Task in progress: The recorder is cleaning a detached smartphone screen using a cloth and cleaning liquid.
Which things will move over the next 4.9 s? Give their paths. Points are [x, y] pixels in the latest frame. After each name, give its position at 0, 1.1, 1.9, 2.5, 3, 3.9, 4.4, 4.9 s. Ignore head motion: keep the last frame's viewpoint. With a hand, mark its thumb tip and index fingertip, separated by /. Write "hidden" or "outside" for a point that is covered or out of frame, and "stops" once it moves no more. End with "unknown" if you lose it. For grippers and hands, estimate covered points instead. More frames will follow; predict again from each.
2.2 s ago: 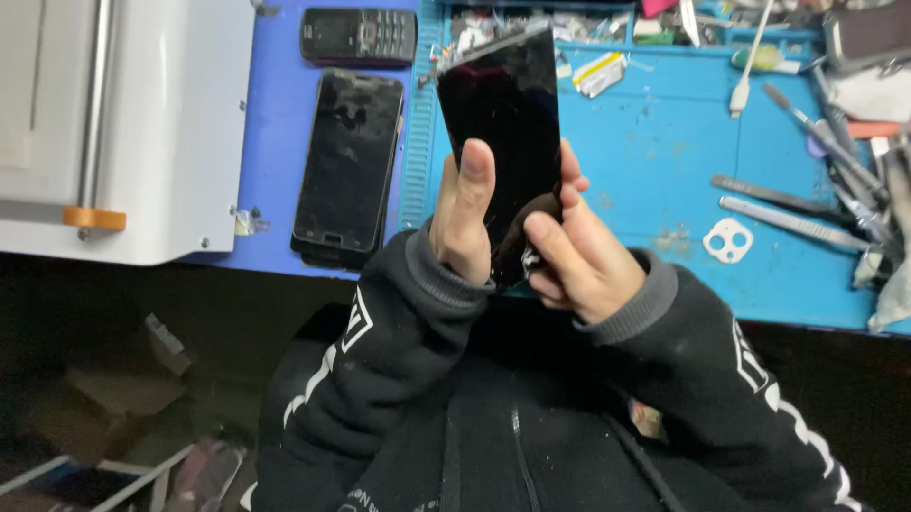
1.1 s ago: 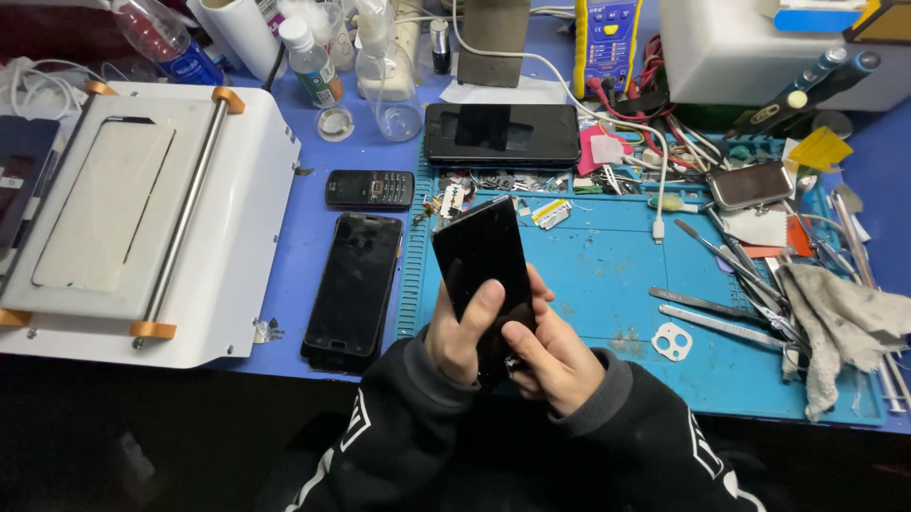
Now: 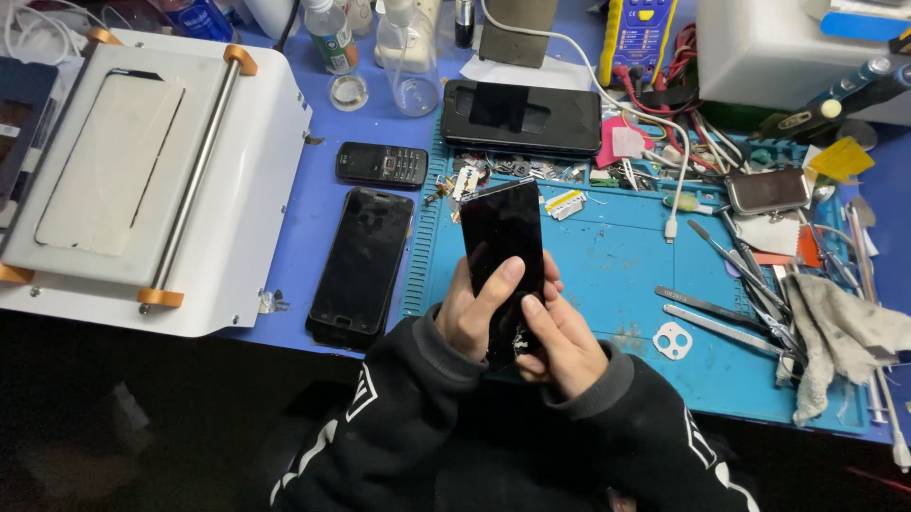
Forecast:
black smartphone screen with silver edge: [505, 270] [498, 276] [495, 253] [495, 254] [494, 258] [494, 260] [496, 254] [497, 251]
left hand: [515, 261]/[548, 276] [486, 243]/[536, 275] [493, 230]/[533, 262] [479, 221]/[535, 257] [478, 230]/[535, 263] [490, 217]/[534, 253] [498, 237]/[538, 268] [498, 234]/[541, 257]
right hand: [531, 306]/[510, 288] [519, 337]/[508, 295] [506, 318]/[497, 291] [510, 313]/[500, 268] [512, 325]/[499, 266] [503, 326]/[498, 284] [506, 317]/[498, 273] [520, 303]/[507, 264]

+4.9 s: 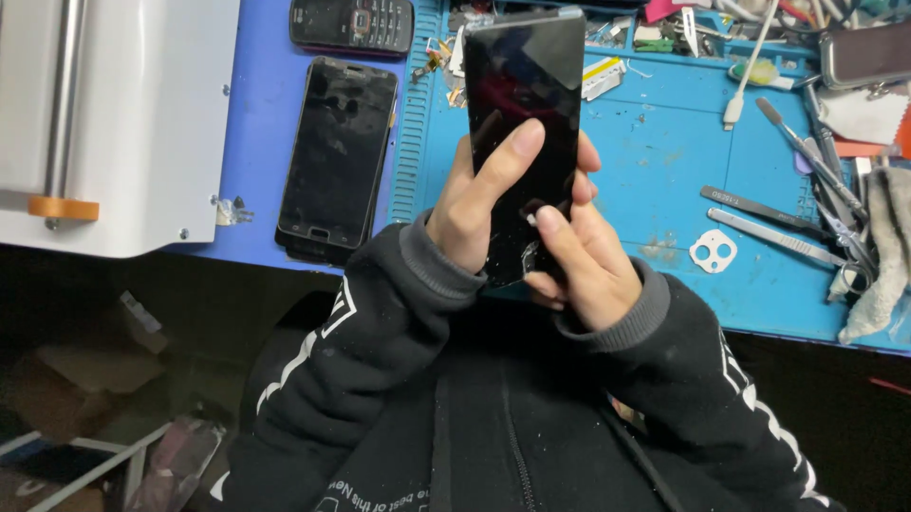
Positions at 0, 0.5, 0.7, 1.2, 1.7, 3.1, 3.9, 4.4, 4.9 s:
black smartphone screen with silver edge: [521, 149] [512, 149] [520, 143] [503, 149] [498, 146] [500, 146] [497, 140] [487, 139] [482, 142]
left hand: [526, 125]/[581, 157] [495, 106]/[573, 149] [526, 127]/[576, 148] [481, 104]/[559, 138] [461, 106]/[547, 134] [476, 121]/[552, 129] [514, 152]/[552, 138] [479, 135]/[538, 127] [454, 130]/[524, 114]
right hand: [547, 216]/[531, 165] [552, 256]/[525, 174] [559, 203]/[532, 191] [545, 251]/[533, 159] [534, 253]/[522, 174] [563, 253]/[533, 182] [554, 205]/[536, 163] [566, 229]/[543, 166] [538, 246]/[531, 191]

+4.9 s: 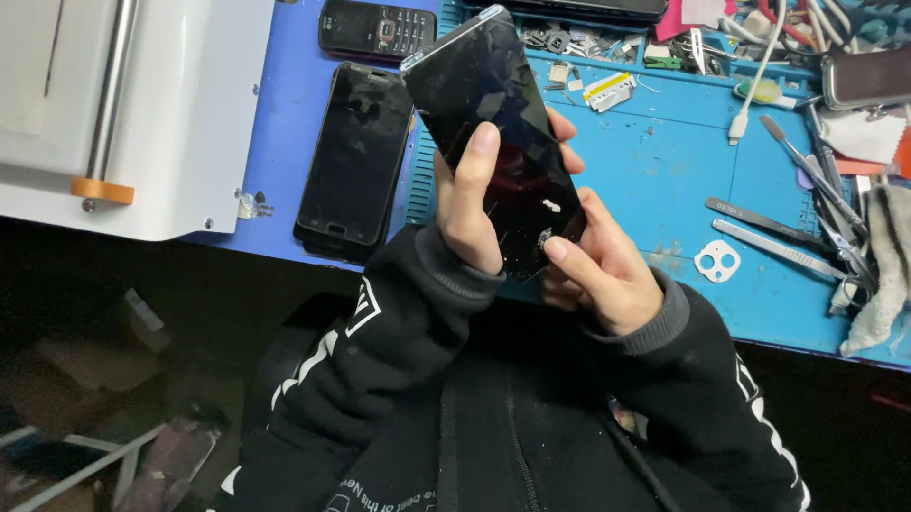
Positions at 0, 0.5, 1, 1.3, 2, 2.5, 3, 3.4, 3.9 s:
black smartphone screen with silver edge: [503, 145] [513, 150] [516, 149] [517, 144] [517, 146] [512, 150] [517, 143] [520, 139] [524, 139]
left hand: [480, 130]/[545, 119] [501, 132]/[562, 141] [520, 138]/[565, 126] [514, 128]/[568, 144] [511, 129]/[571, 150] [499, 101]/[567, 141] [513, 103]/[576, 137] [530, 141]/[577, 146] [499, 84]/[578, 128]
right hand: [550, 247]/[544, 195] [555, 244]/[545, 208] [553, 229]/[548, 179] [565, 255]/[549, 193] [575, 248]/[548, 190] [548, 247]/[536, 190] [554, 232]/[563, 162] [591, 225]/[554, 157] [558, 247]/[553, 172]

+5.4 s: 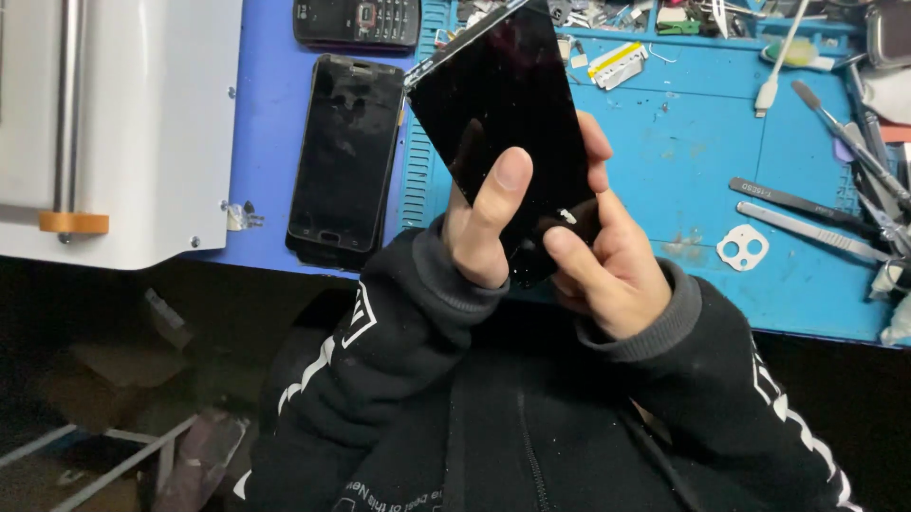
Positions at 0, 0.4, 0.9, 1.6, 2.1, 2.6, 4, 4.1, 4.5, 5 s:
left hand: [509, 156]/[586, 162] [465, 96]/[569, 153] [468, 101]/[568, 150] [467, 87]/[561, 137] [476, 102]/[563, 140] [470, 93]/[558, 138] [497, 106]/[565, 125] [472, 98]/[554, 136] [467, 98]/[558, 140] [466, 92]/[560, 132]
right hand: [555, 242]/[567, 159] [543, 265]/[566, 160] [542, 253]/[562, 158] [542, 244]/[545, 162] [579, 234]/[550, 154] [562, 256]/[546, 177] [544, 237]/[541, 169] [540, 244]/[538, 194] [557, 266]/[540, 175] [543, 270]/[527, 186]

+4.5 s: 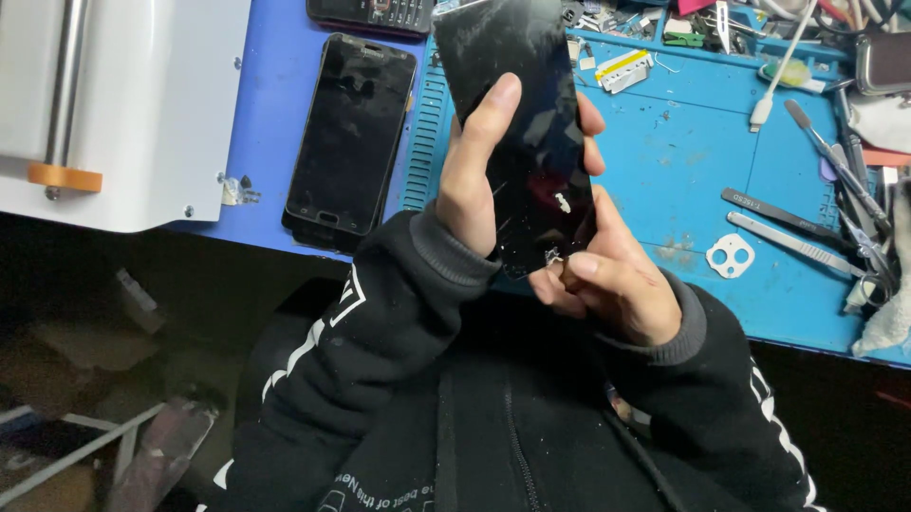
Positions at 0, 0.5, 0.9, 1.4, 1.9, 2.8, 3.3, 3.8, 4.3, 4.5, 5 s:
black smartphone screen with silver edge: [521, 134] [520, 135] [521, 136] [528, 133] [521, 132] [522, 130] [544, 119] [555, 109] [543, 102] [555, 107] [511, 90]
left hand: [496, 78]/[582, 129] [494, 72]/[583, 121] [498, 71]/[582, 117] [511, 93]/[585, 126] [494, 76]/[581, 110] [506, 70]/[576, 116] [498, 76]/[615, 137] [544, 117]/[626, 123] [529, 92]/[612, 111] [561, 111]/[631, 123] [470, 62]/[583, 110]
right hand: [569, 258]/[554, 166] [552, 262]/[539, 177] [553, 246]/[548, 171] [551, 238]/[552, 163] [559, 273]/[544, 166] [559, 231]/[555, 158] [552, 243]/[539, 209] [565, 225]/[585, 134] [572, 243]/[577, 145] [563, 223]/[586, 139] [546, 249]/[555, 149]

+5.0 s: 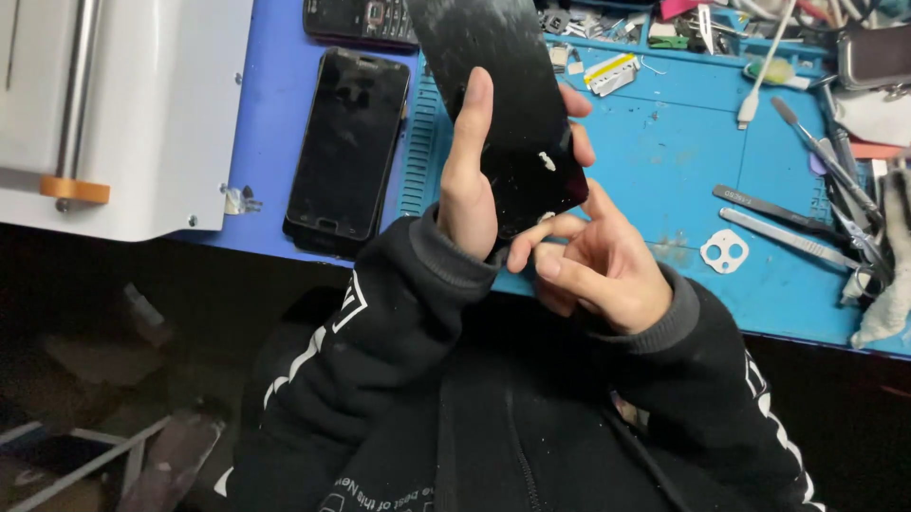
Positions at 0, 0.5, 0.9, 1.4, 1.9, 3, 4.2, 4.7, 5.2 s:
black smartphone screen with silver edge: [504, 105] [522, 118] [496, 115] [512, 111] [503, 108] [489, 105] [566, 142] [482, 114] [520, 134]
left hand: [464, 81]/[572, 122] [485, 94]/[585, 130] [450, 78]/[560, 114] [491, 97]/[579, 126] [465, 89]/[571, 119] [434, 70]/[553, 108] [533, 170]/[630, 168] [414, 79]/[547, 129] [464, 82]/[591, 152]
right hand: [543, 255]/[548, 159] [551, 231]/[567, 151] [547, 244]/[533, 199] [556, 221]/[549, 158] [576, 216]/[556, 236] [598, 200]/[542, 223] [583, 206]/[559, 202] [564, 225]/[544, 223] [585, 236]/[572, 201]

